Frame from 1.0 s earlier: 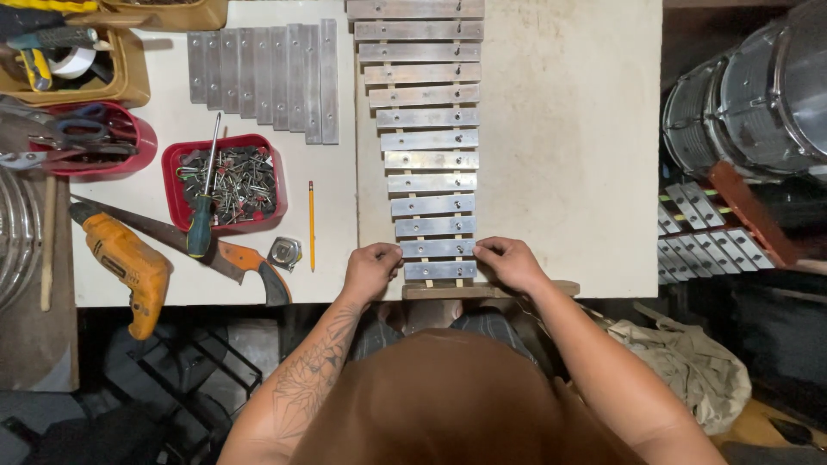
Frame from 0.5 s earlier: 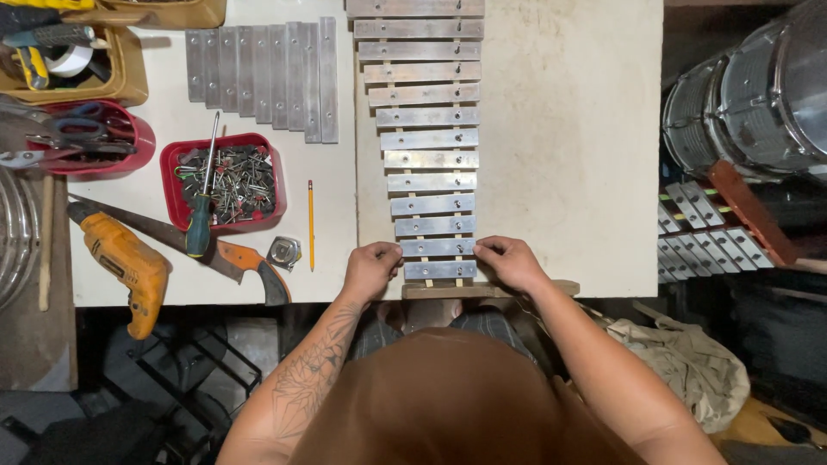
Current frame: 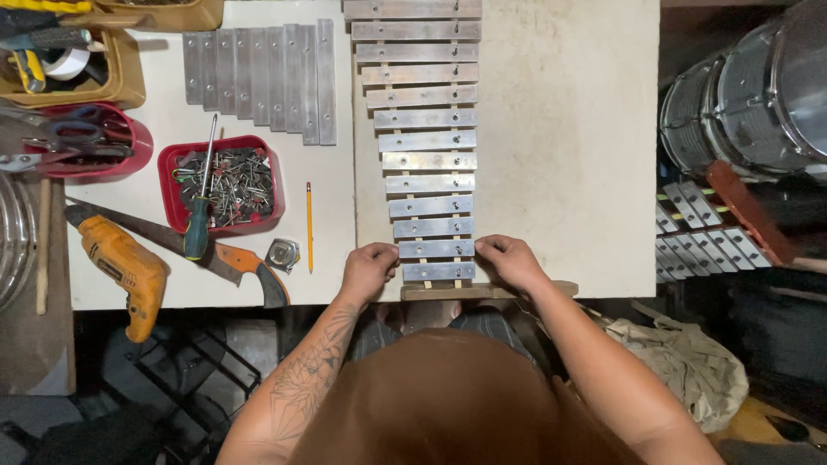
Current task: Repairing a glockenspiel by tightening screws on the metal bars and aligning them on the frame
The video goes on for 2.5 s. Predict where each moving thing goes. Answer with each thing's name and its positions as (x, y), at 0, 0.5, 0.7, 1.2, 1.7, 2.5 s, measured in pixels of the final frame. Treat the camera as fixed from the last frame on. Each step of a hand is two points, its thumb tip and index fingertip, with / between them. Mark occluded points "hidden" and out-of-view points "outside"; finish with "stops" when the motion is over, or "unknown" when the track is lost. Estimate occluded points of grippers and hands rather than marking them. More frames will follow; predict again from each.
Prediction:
left hand: (397, 252)/(400, 252) (392, 235)/(393, 235) (393, 234)/(394, 234) (392, 233)/(394, 233) (386, 221)/(390, 225) (388, 213)/(392, 214)
right hand: (475, 245)/(476, 243) (472, 227)/(472, 227) (472, 226)/(471, 225) (473, 227)/(471, 225) (480, 212)/(476, 215) (474, 205)/(470, 206)

